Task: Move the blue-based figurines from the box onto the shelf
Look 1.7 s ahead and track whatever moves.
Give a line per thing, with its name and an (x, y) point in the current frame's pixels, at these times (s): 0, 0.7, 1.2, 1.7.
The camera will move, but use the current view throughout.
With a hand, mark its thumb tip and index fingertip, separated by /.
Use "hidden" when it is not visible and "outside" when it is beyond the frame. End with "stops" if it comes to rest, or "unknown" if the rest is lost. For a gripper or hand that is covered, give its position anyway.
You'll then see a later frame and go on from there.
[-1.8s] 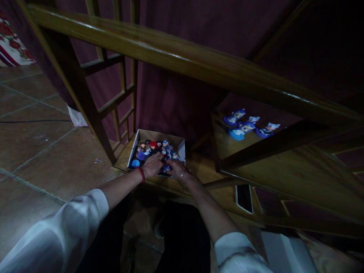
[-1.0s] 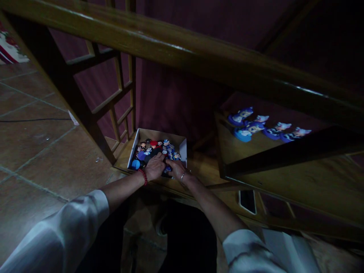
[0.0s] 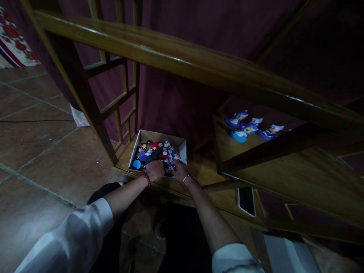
left hand: (161, 167)/(160, 168) (165, 169)/(167, 171) (164, 171)/(167, 170) (164, 170)/(167, 168)

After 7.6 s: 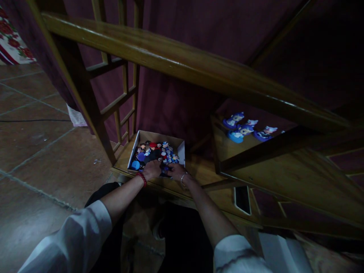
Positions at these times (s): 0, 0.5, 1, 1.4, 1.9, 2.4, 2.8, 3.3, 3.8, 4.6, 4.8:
white figurine with light blue base: (165, 170) (164, 169) (166, 168) (166, 167) (165, 169) (170, 180) (182, 196) (217, 230) outside outside (361, 206)
left hand: (159, 167)/(160, 168) (160, 167)/(163, 170) (163, 167)/(166, 168) (165, 165)/(166, 166) (164, 169)/(163, 169) (169, 181)/(167, 176) (177, 194)/(176, 188) (205, 226)/(206, 218) (265, 265)/(271, 261) (347, 234)/outside (313, 208)/(314, 191)
right hand: (165, 173)/(166, 171) (165, 170)/(164, 168) (167, 168)/(167, 167) (165, 169)/(165, 165) (167, 170)/(165, 164) (171, 180)/(168, 176) (175, 209)/(176, 191) (203, 240)/(203, 216) outside/(259, 241) (360, 250)/(324, 207) (340, 220)/(314, 187)

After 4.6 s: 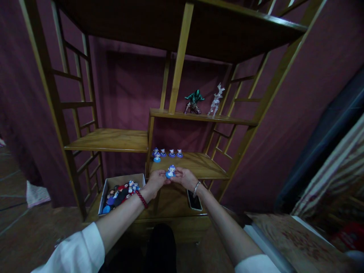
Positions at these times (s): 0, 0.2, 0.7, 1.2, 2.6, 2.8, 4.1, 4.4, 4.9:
white figurine with light blue base: (171, 172) (172, 168) (171, 161) (169, 157) stops
left hand: (170, 177)/(170, 174) (169, 175)/(169, 170) (165, 171)/(170, 166) (167, 169)/(169, 162) (169, 167)/(170, 162) stops
right hand: (170, 180)/(170, 173) (171, 175)/(171, 168) (170, 167)/(171, 163) (168, 163)/(169, 160) (178, 156)/(177, 154) (182, 157)/(184, 154) (179, 155)/(181, 153) (179, 155)/(181, 153) (180, 155)/(184, 152)

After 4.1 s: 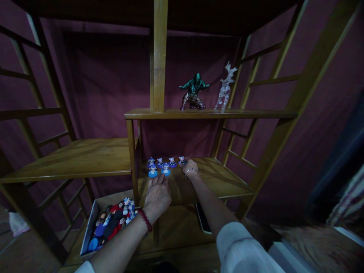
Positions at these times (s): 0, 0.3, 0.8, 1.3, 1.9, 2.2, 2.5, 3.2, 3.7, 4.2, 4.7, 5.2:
left hand: (167, 185)/(169, 177) (167, 186)/(168, 177) (167, 186)/(168, 178) (167, 186)/(168, 178) (166, 186)/(167, 178) (166, 186)/(167, 178) (166, 186)/(168, 178) (166, 186)/(167, 178) (166, 187)/(167, 178) (166, 187)/(168, 179) (160, 186)/(163, 184) (160, 186)/(160, 174)
right hand: (180, 164)/(182, 160) (181, 164)/(182, 160) (181, 164)/(186, 159) (173, 168)/(175, 164) (170, 166)/(174, 165) (171, 166)/(174, 165) (171, 165)/(175, 165) (172, 170)/(172, 169) (167, 175)/(170, 175) stops

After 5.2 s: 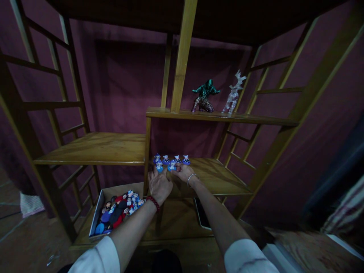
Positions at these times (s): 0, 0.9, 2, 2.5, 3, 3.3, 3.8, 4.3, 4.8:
left hand: (167, 180)/(166, 169) (169, 177)/(165, 167) (168, 177)/(165, 169) (168, 177)/(165, 167) (167, 178)/(165, 171) (166, 183)/(164, 171) (164, 184)/(166, 175) (165, 186)/(171, 183) (165, 186)/(169, 184)
right hand: (172, 171)/(176, 172) (172, 171)/(176, 172) (172, 171)/(176, 172) (172, 171)/(177, 173) (174, 172)/(174, 168) (176, 174)/(176, 166) (178, 174)/(177, 168) stops

